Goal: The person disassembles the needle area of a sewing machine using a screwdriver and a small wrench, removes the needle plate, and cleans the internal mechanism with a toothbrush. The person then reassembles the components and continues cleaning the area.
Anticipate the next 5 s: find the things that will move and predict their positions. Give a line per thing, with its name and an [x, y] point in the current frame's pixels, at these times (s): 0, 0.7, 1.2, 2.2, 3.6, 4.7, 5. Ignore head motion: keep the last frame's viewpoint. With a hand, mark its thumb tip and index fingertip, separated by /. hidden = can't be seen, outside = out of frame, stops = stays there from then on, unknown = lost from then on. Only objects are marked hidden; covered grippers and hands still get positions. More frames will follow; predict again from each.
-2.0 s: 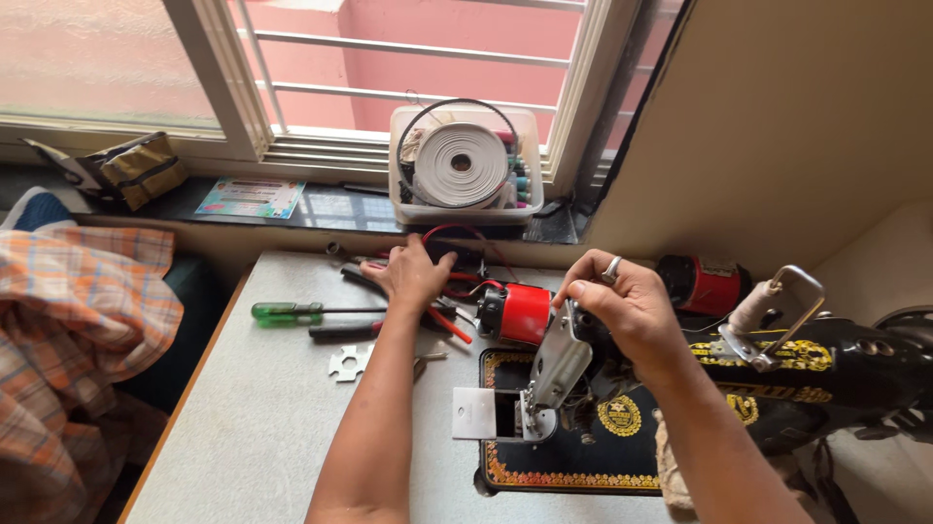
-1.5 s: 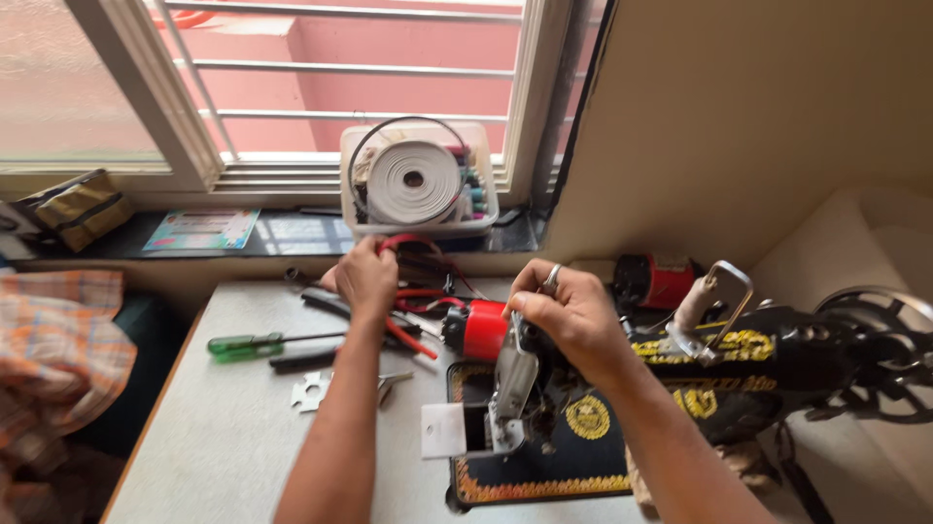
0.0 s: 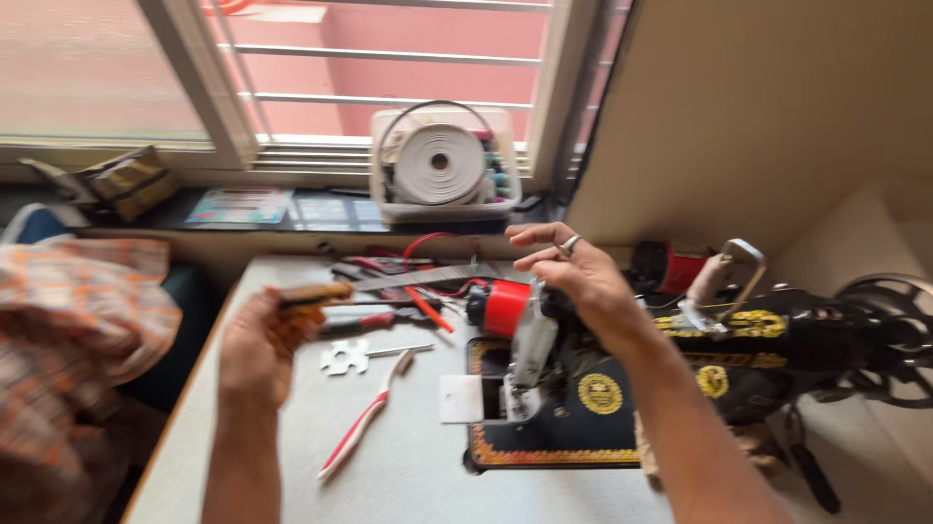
orange-handled screwdriver: [364, 287] [385, 317] [386, 315] [392, 301] [395, 328] [391, 340] [388, 333]
left hand: [264, 283]/[287, 286] [291, 326]/[306, 313] [294, 322]/[309, 311] [293, 291]/[312, 287] [286, 316]/[308, 357] [326, 374]/[305, 351] [301, 356]/[296, 331]
right hand: [541, 266]/[518, 254] [538, 268]/[521, 293] [539, 269]/[518, 295] [531, 271]/[522, 297] [512, 303]/[517, 298] [536, 322]/[524, 280] [549, 295]/[523, 280]

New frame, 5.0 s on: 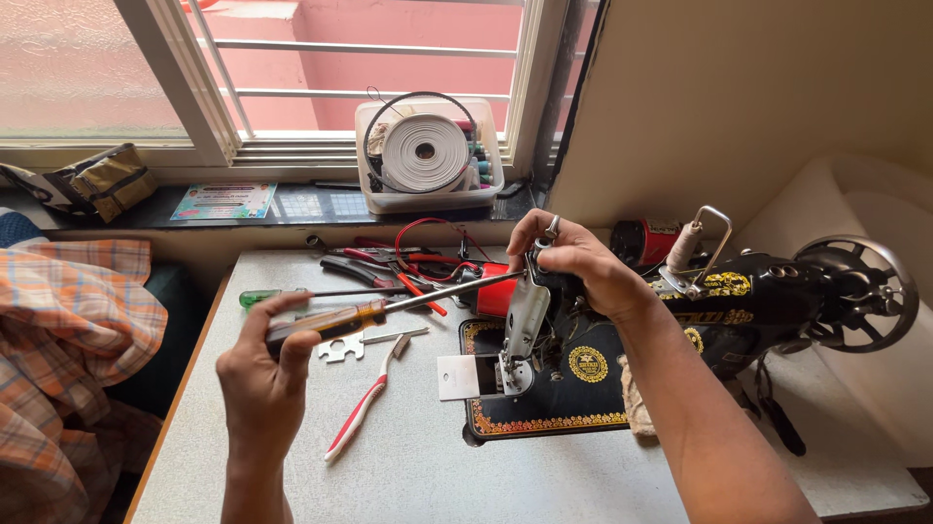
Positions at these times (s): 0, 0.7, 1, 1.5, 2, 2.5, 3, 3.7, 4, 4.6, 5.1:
orange-handled screwdriver: [394, 307] [391, 310] [394, 311] [439, 341] [330, 340] [346, 334] stops
left hand: [311, 332]/[301, 311] [300, 340]/[304, 311] [309, 353]/[303, 318] [385, 323]/[381, 318] [256, 331]/[271, 346] [296, 337]/[273, 345] [523, 271]/[524, 260] [519, 263]/[514, 265] [523, 268]/[514, 263] [511, 258]/[507, 269] [521, 259]/[512, 275]
right hand: [546, 262]/[519, 251] [553, 205]/[514, 199] [554, 213]/[514, 195] [554, 213]/[520, 183] [550, 229]/[523, 217] [552, 249]/[515, 232] [562, 244]/[533, 216] [555, 241]/[533, 222] [556, 243]/[533, 224] stops

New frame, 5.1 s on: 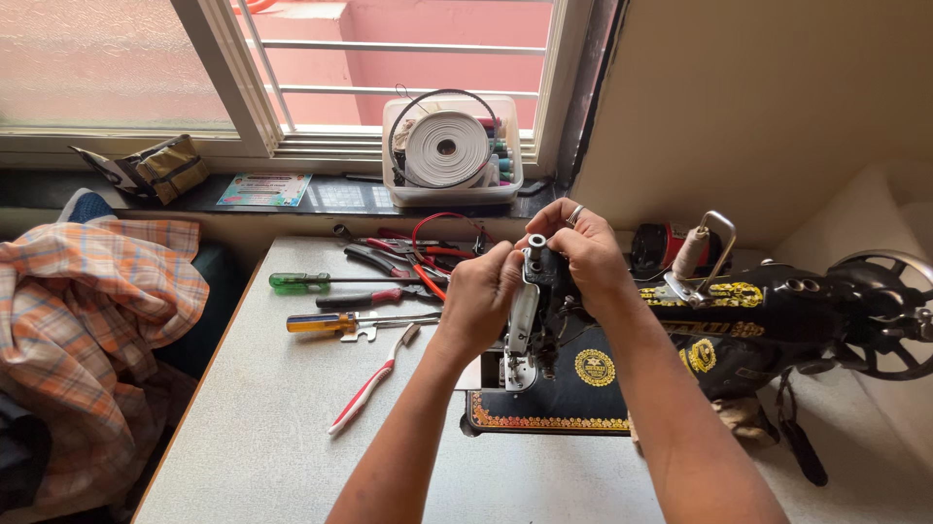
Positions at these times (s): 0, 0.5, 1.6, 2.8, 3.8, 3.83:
left hand: [519, 255]/[510, 270] [513, 256]/[507, 265] [518, 267]/[511, 268] stops
right hand: [553, 241]/[537, 227] [557, 226]/[549, 224] [577, 332]/[590, 292] [562, 345]/[562, 338] [541, 203]/[521, 237] [535, 204]/[519, 241]

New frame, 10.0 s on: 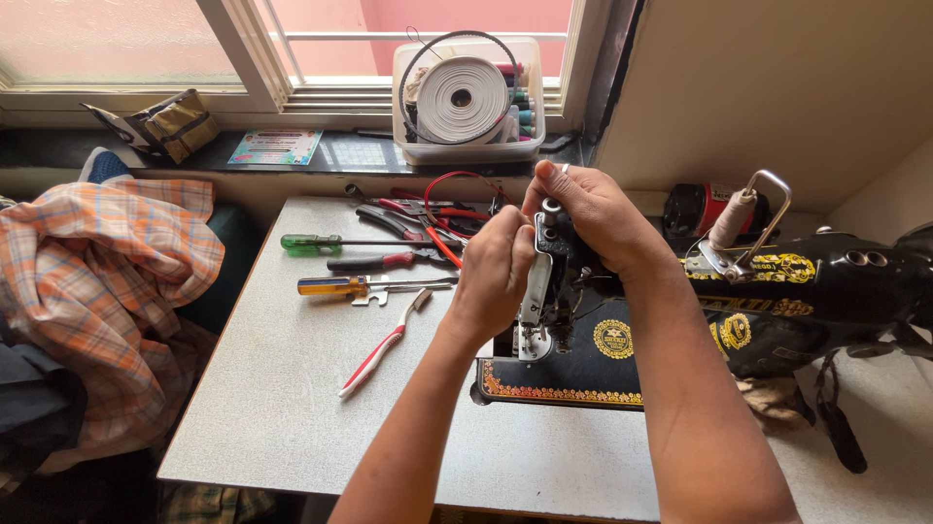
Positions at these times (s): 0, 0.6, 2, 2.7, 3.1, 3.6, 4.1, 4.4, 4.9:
orange-handled screwdriver: [375, 285] [375, 285] [367, 282] [395, 302] [405, 311] [405, 309] [404, 308] [412, 320] [408, 320]
left hand: [529, 220]/[524, 233] [380, 304]/[377, 308] [319, 305]/[319, 282] [369, 308]/[367, 290] [386, 321]/[380, 300] [389, 326]/[383, 301] [387, 324]/[374, 303] [395, 335]/[384, 316] [384, 329]/[372, 305]
right hand: [545, 164]/[532, 214] [548, 164]/[534, 211] [559, 162]/[534, 210] [566, 170]/[550, 189] [608, 332]/[604, 337] [518, 321]/[554, 259] [529, 325]/[557, 280] [534, 327]/[556, 294] [532, 328]/[559, 289]

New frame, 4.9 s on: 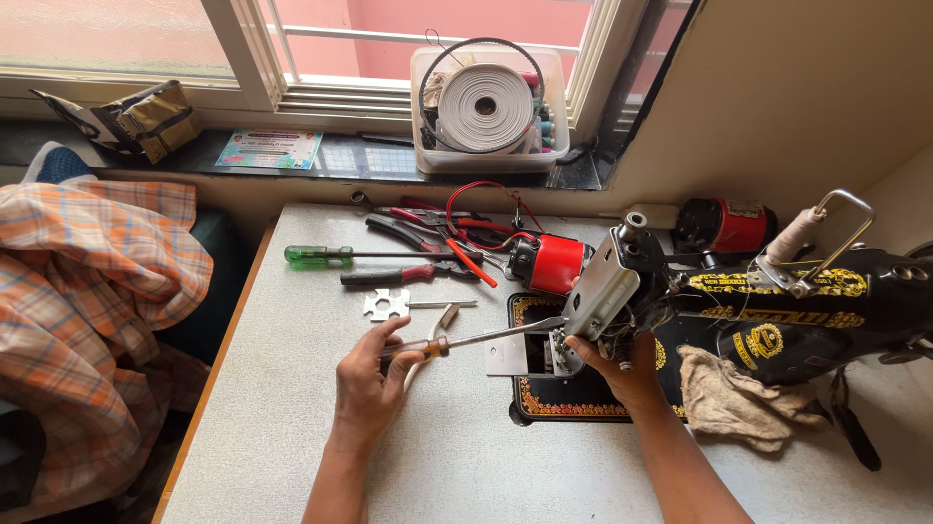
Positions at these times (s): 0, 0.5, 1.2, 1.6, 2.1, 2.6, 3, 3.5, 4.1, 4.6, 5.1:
orange-handled screwdriver: [458, 344] [456, 343] [455, 344] [456, 349] [490, 349] [354, 308] [326, 313] stops
left hand: [423, 353]/[408, 327] [424, 360]/[411, 341] [422, 360]/[401, 344] [427, 372]/[400, 347] [459, 372]/[443, 359] [346, 331]/[326, 352] [333, 345]/[307, 352] [562, 321]/[564, 315] [560, 315]/[559, 314] [566, 323]/[567, 312] [564, 308]/[561, 322]
right hand: [573, 346]/[596, 305] [572, 346]/[594, 305] [571, 345]/[589, 312] [569, 347]/[589, 311] [569, 347]/[586, 311] [561, 351]/[585, 330] [579, 384]/[598, 366] [575, 360]/[587, 330] [583, 347]/[593, 341] [583, 343]/[593, 332] [579, 340]/[589, 328]

